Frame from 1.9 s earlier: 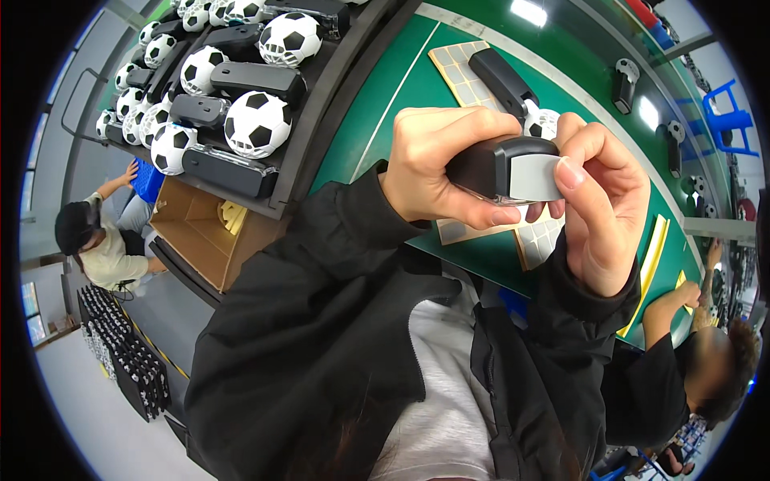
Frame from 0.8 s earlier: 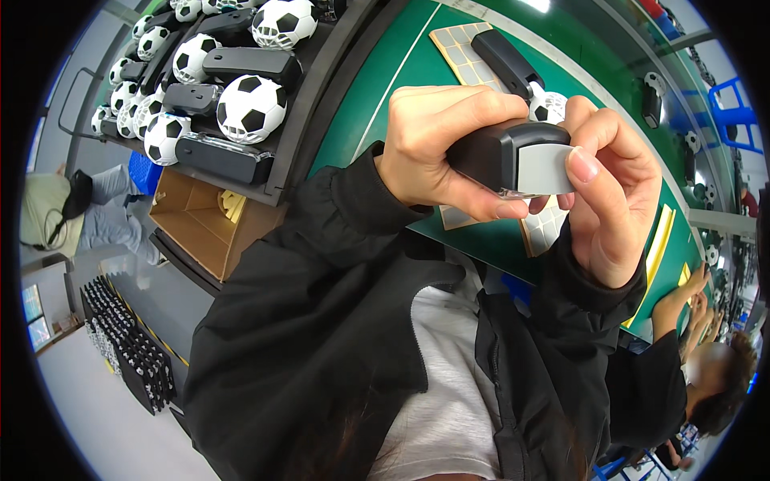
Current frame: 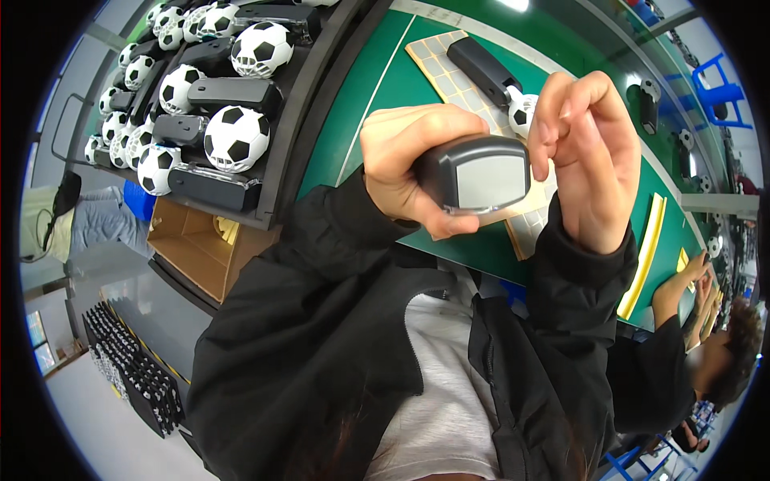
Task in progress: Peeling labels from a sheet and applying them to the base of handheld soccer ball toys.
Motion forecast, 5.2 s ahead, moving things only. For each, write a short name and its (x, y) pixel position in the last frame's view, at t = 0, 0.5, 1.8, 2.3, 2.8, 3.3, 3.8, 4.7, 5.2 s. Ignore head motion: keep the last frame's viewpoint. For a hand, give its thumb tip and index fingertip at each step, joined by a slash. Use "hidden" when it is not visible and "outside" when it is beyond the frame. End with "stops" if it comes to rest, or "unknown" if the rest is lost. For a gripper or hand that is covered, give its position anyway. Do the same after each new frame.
soccer ball toy with black handle: (474, 173) (493, 159) (654, 61) stops
soccer ball toy with black handle: (491, 79) (491, 79) (488, 52) (488, 98) (498, 102) (532, 102) (586, 151) (577, 206) (576, 211)
tan label sheet, mostly peeled: (520, 207) (520, 207) (520, 207) (520, 207) (520, 207) (522, 185) (520, 177) stops
gray label: hidden hidden hidden hidden hidden (555, 168) (592, 125) (573, 219) (574, 223)
left hand: (488, 233)/(482, 142) (478, 223)/(482, 136) (512, 83)/(490, 34) (510, 134)/(476, 78) (507, 150)/(479, 84) (533, 150)/(505, 91) (588, 198)/(572, 91) (576, 250)/(580, 163) (561, 253)/(579, 166)
right hand: (559, 132)/(554, 108) (480, 217)/(484, 129) (552, 156)/(558, 144) (554, 159)/(556, 144) (554, 161)/(553, 150) (558, 167)/(563, 162) (589, 116)/(604, 104) (593, 213)/(600, 225) (591, 216)/(600, 229)

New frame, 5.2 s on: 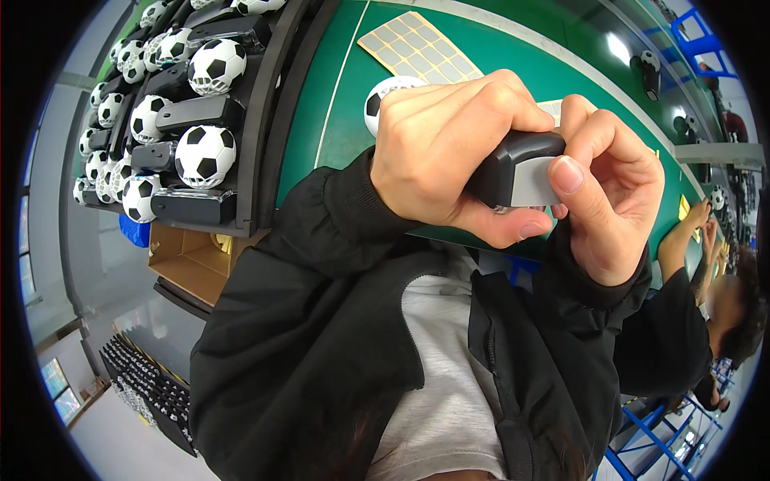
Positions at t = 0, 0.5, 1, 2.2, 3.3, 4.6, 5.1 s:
soccer ball toy with black handle: (511, 166) (489, 129) outside (676, 86) stops
soccer ball toy with black handle: (179, 204) (179, 204) (180, 208) (474, 92) (540, 110) outside (600, 23)
soccer ball toy with black handle: (186, 156) (186, 156) (186, 156) (186, 156) (186, 156) (186, 156) (175, 190)
gray label: (535, 182) (503, 135) hidden hidden hidden hidden hidden
gray label: hidden hidden hidden (531, 147) (539, 172) hidden hidden
left hand: (532, 217)/(535, 120) (528, 152)/(480, 22) (167, 214)/(162, 188) (471, 94)/(474, 60) (530, 207)/(542, 135) (146, 188)/(157, 181) (132, 181)/(137, 174)
right hand: (553, 172)/(567, 185) (506, 140)/(509, 85) (542, 1)/outside (532, 147)/(537, 136) (554, 160)/(571, 173) outside (547, 139)/(542, 120)

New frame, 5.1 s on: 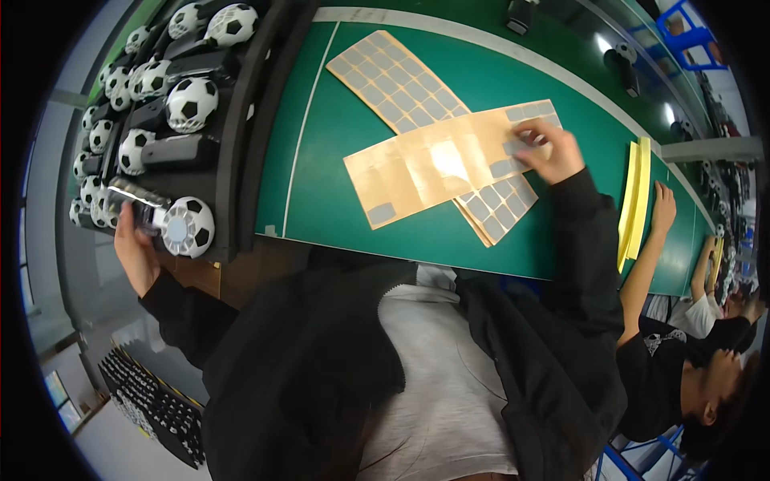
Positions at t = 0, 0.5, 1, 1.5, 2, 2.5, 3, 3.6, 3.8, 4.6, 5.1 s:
soccer ball toy with black handle: (164, 218) (250, 226) (442, 138) (466, 169) (473, 178) (473, 177) (476, 178) (447, 166) (468, 104) (582, 32) (582, 32)
soccer ball toy with black handle: (166, 152) (166, 152) (166, 152) (166, 152) (166, 152) (166, 152) (166, 152) (166, 152) (166, 152) (118, 227) (459, 171)
tan label sheet, mostly peeled: (451, 159) (451, 159) (489, 138) (339, 147) (339, 147) (339, 147) (339, 147) (339, 147) (339, 147) (339, 147) (468, 138)
gray label: hidden hidden (535, 136) (565, 129) (499, 194) (495, 190) (495, 191) (456, 173) hidden hidden hidden
left hand: (125, 207)/(130, 199) (164, 227)/(226, 152) (467, 152)/(479, 96) (503, 206)/(498, 110) (509, 220)/(480, 155) (513, 221)/(479, 153) (514, 222)/(480, 154) (469, 205)/(450, 98) (458, 210)/(396, 65) (83, 274)/(74, 197) (401, 192)/(447, 122)
right hand: (523, 152)/(517, 133) (522, 161)/(513, 145) (526, 149)/(528, 134) (537, 138)/(543, 145) (506, 190)/(519, 199) (504, 186)/(516, 195) (506, 189)/(520, 199) (456, 198)/(468, 130) (498, 109)/(497, 40) (491, 172)/(494, 157) (478, 175)/(477, 160)

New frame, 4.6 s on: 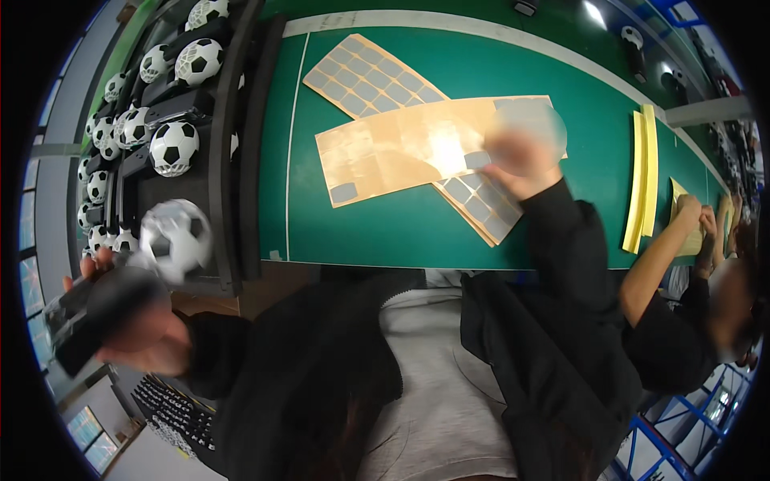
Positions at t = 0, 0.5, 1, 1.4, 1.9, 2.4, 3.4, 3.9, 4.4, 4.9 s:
soccer ball toy with black handle: (126, 295) (458, 198) (446, 170) (428, 187) (420, 218) (430, 216) outside (564, 22) stops
soccer ball toy with black handle: (162, 153) (162, 153) (162, 153) (162, 153) (162, 153) (162, 153) (162, 153) (158, 183) (184, 345) (277, 250)
tan label sheet, mostly peeled: (433, 142) (437, 135) (450, 129) (384, 151) stops
gray label: hidden hidden (503, 140) (506, 131) (475, 222) (473, 223) hidden hidden hidden hidden
left hand: (105, 344)/(80, 277) (361, 231)/(409, 134) (456, 195)/(444, 118) (471, 218)/(457, 110) (481, 278)/(462, 151) (482, 278)/(463, 152) (168, 209)/(153, 176) (129, 216)/(117, 191) (189, 425)/(124, 322) (241, 331)/(247, 203)
right hand: (481, 163)/(480, 147) (467, 168)/(463, 154) (496, 145)/(499, 130) (511, 140)/(527, 147) (488, 212)/(504, 222) (495, 216)/(509, 225) outside (410, 147)/(406, 135) (361, 207)/(351, 191) (365, 203)/(354, 199)

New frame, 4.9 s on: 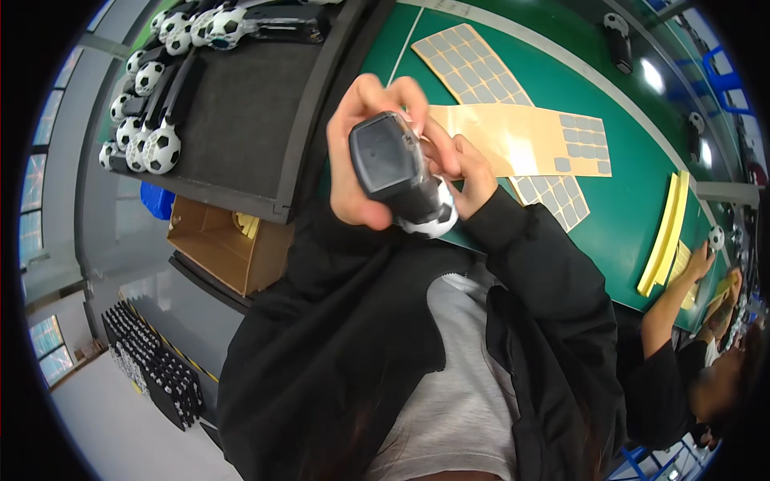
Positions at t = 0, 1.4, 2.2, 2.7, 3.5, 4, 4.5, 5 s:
soccer ball toy with black handle: (399, 171) (544, 208) (561, 209) (563, 160) (561, 7) (602, 26) (653, 59) (653, 59)
soccer ball toy with black handle: (262, 26) (262, 26) (262, 26) (262, 26) (268, 27) (203, 166) (518, 153) (489, 148)
tan label sheet, mostly peeled: (511, 139) (511, 139) (511, 139) (511, 139) (511, 139) (511, 139) (551, 148) (534, 143)
gray label: hidden (558, 221) (559, 225) (532, 197) hidden hidden (675, 82) (675, 82)
gray label: (562, 165) (562, 165) (562, 165) (562, 165) (562, 165) (615, 165) (604, 179) (614, 174)
left hand: (336, 238)/(407, 108) (557, 279)/(563, 177) (563, 254)/(571, 174) (559, 220)/(547, 132) (262, 42)/(275, 2) (138, 158)/(165, 82) (502, 108)/(518, 117) (485, 92)/(501, 105)
right hand: (444, 176)/(439, 167) (565, 216)/(581, 221) (582, 224)/(589, 227) (546, 203)/(568, 172) (562, 19)/(568, 12) (567, 174)/(572, 159) (546, 174)/(553, 161) (553, 177)/(559, 170)

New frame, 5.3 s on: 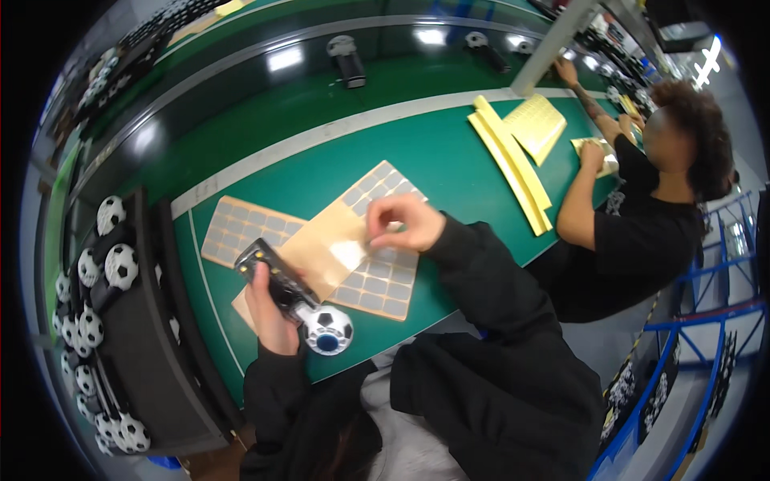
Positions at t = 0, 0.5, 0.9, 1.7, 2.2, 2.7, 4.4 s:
soccer ball toy with black handle: (292, 296) (302, 313) (314, 326) (320, 329) (285, 330) (304, 71) hidden
soccer ball toy with black handle: (115, 274) (115, 274) (115, 274) (115, 274) (115, 274) (115, 274) (264, 179)
gray label: (383, 233) (318, 272) (301, 352) (307, 352) (291, 331) (322, 76) hidden
left hand: (261, 263)/(278, 253) (353, 324)/(317, 248) (377, 339)/(322, 283) (380, 348)/(323, 283) (335, 350)/(303, 285) (243, 384)/(203, 349) (238, 100)/(202, 111)
right hand: (377, 245)/(379, 241) (346, 255)/(355, 247) (337, 316)/(352, 313) (347, 318)/(360, 318) (317, 316)/(315, 288) (320, 86)/(307, 67) (383, 210)/(370, 207)

